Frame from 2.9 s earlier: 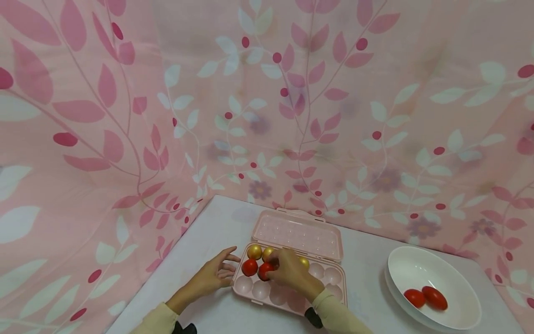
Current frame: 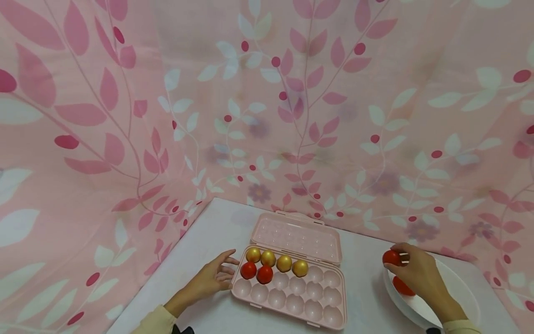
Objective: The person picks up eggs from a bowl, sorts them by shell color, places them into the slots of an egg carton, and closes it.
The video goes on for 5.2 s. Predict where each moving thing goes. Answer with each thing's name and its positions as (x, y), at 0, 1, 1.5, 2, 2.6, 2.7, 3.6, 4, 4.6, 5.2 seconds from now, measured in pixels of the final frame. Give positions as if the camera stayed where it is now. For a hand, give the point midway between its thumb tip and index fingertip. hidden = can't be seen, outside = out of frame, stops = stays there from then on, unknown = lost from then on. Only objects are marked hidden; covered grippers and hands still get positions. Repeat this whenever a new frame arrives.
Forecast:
red egg: (392, 259) (292, 269) (282, 276) stops
red egg: (403, 286) (403, 286) (403, 286) (403, 286) hidden hidden hidden (403, 282) (397, 257) (347, 258)
right hand: (386, 259) (287, 271) (277, 276) (287, 274) (359, 252) (368, 251) unknown

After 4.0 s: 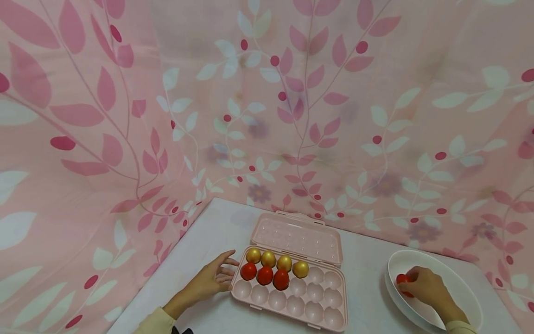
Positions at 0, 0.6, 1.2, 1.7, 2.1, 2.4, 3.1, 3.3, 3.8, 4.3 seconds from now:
red egg: (405, 284) (399, 259) (348, 260) (314, 273) (302, 280) (298, 283) stops
left hand: (234, 270) (234, 269) (234, 269) (234, 269) (233, 270) (234, 270) (234, 269) (235, 271) (247, 227) (249, 214)
right hand: (401, 283) (393, 260) (345, 260) (310, 275) (296, 281) (292, 283) (292, 285) (302, 273) (347, 228) (348, 225)

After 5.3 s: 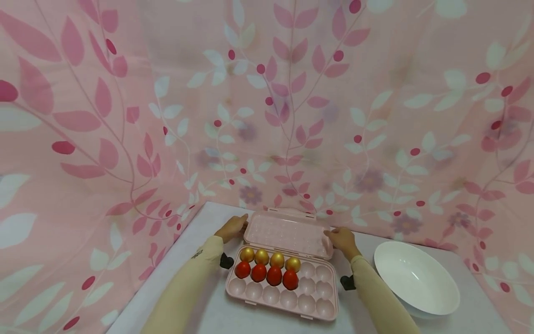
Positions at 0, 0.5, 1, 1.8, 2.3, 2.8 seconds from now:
pink plastic egg carton with hinged lid: (285, 262) (285, 258) (285, 262) (284, 277) stops
left hand: (247, 223) (246, 212) (236, 219) (247, 266) (256, 296) (255, 297)
right hand: (327, 235) (334, 224) (346, 235) (319, 290) (303, 305) (299, 306)

